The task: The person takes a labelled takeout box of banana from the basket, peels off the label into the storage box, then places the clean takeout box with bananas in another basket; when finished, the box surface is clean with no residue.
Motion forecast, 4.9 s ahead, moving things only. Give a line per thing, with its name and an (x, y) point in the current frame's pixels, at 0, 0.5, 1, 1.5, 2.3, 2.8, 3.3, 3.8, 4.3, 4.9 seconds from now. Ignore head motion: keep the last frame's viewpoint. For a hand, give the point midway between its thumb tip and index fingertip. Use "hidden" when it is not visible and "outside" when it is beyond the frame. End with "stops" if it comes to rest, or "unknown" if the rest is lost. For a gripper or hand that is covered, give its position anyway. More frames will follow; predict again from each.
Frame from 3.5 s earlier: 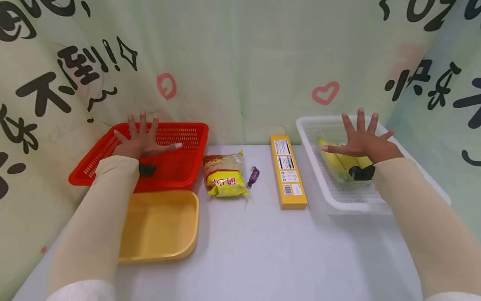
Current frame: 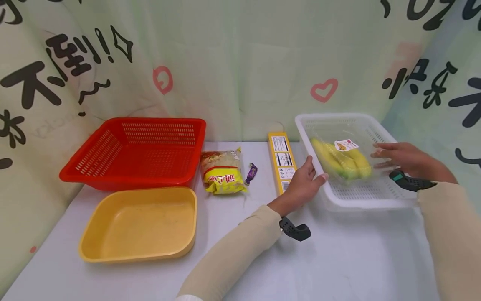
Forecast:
clear plastic box of bananas: hidden (350, 151) (352, 144) (344, 142) (320, 154) (302, 162) (295, 174) (286, 183) (278, 196) (270, 215)
white banana sticker label: hidden (354, 139) (357, 131) (347, 130) (321, 144) (305, 154) (298, 167) (288, 178) (281, 193) (273, 212)
left hand: (324, 163) (326, 162) (314, 154) (285, 127) (271, 121) (267, 127) (264, 146) (253, 155) (244, 171) (235, 192)

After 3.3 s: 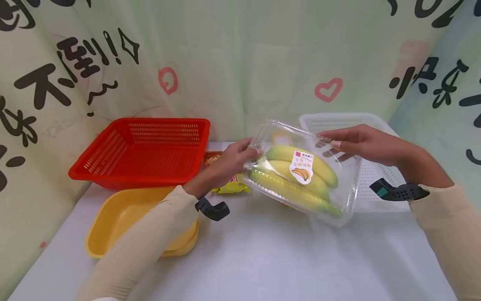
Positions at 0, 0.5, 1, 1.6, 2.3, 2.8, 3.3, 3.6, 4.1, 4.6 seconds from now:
clear plastic box of bananas: (298, 174) (289, 182) (280, 196) (272, 215) (271, 231) (267, 235) stops
white banana sticker label: (301, 167) (291, 178) (284, 193) (275, 211) (273, 228) (269, 234) stops
left hand: (267, 146) (256, 155) (247, 171) (237, 192) (233, 213) (233, 219) (229, 222) stops
right hand: (328, 143) (319, 153) (308, 162) (296, 178) (287, 192) (282, 197) (280, 197) (281, 190) (277, 190) (265, 209)

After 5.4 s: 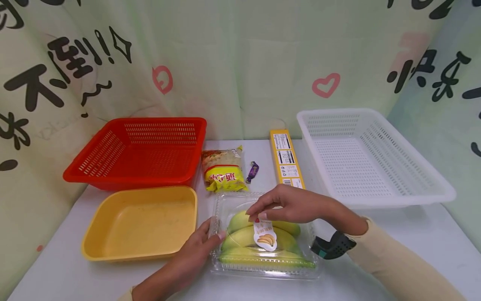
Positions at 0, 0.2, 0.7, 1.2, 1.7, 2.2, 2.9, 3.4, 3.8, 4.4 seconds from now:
white banana sticker label: (265, 235) (265, 235) (265, 235) (266, 236) (267, 236) (267, 235) (272, 234) (276, 234) (277, 233) (282, 220)
right hand: (260, 215) (259, 215) (261, 216) (264, 219) (266, 218) (268, 217) (278, 217) (285, 217) (287, 217) (287, 207)

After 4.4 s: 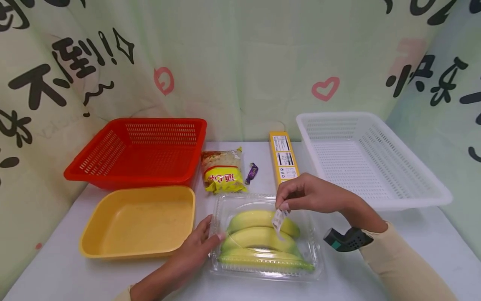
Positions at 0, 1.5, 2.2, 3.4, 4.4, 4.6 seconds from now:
white banana sticker label: (280, 221) (225, 205) (205, 203) (187, 211) (185, 227) (185, 227)
left hand: (225, 221) (165, 198) (115, 204) (117, 226) stops
right hand: (285, 207) (233, 196) (210, 193) (192, 201) (196, 195) (204, 190)

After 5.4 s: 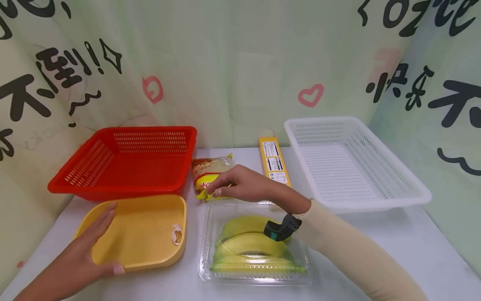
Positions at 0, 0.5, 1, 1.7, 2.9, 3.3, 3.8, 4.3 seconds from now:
clear plastic box of bananas: (254, 243) (254, 243) (254, 243) (254, 243) (254, 243) (255, 240) (251, 241) (246, 227)
left hand: (131, 230) (165, 237) (201, 249) (216, 252) (224, 246) (224, 243) (220, 242) (210, 229)
right hand: (219, 192) (242, 191) (263, 196) (285, 192) (290, 202) (289, 201) (287, 199) (283, 185)

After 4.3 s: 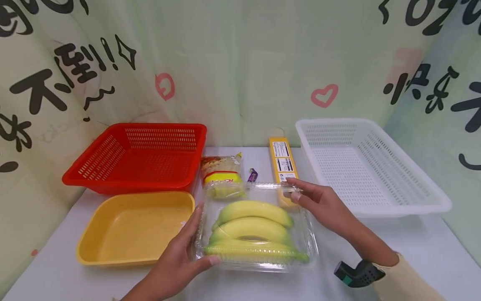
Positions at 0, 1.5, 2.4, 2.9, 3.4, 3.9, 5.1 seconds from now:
clear plastic box of bananas: (255, 227) (221, 181) (197, 159) (183, 156) (170, 158) (161, 152) (150, 150)
left hand: (217, 228) (188, 179) (160, 156) (141, 154) (132, 155) (125, 150) (117, 151)
right hand: (293, 187) (266, 147) (250, 137) (238, 135) (226, 139) (215, 138) (191, 146)

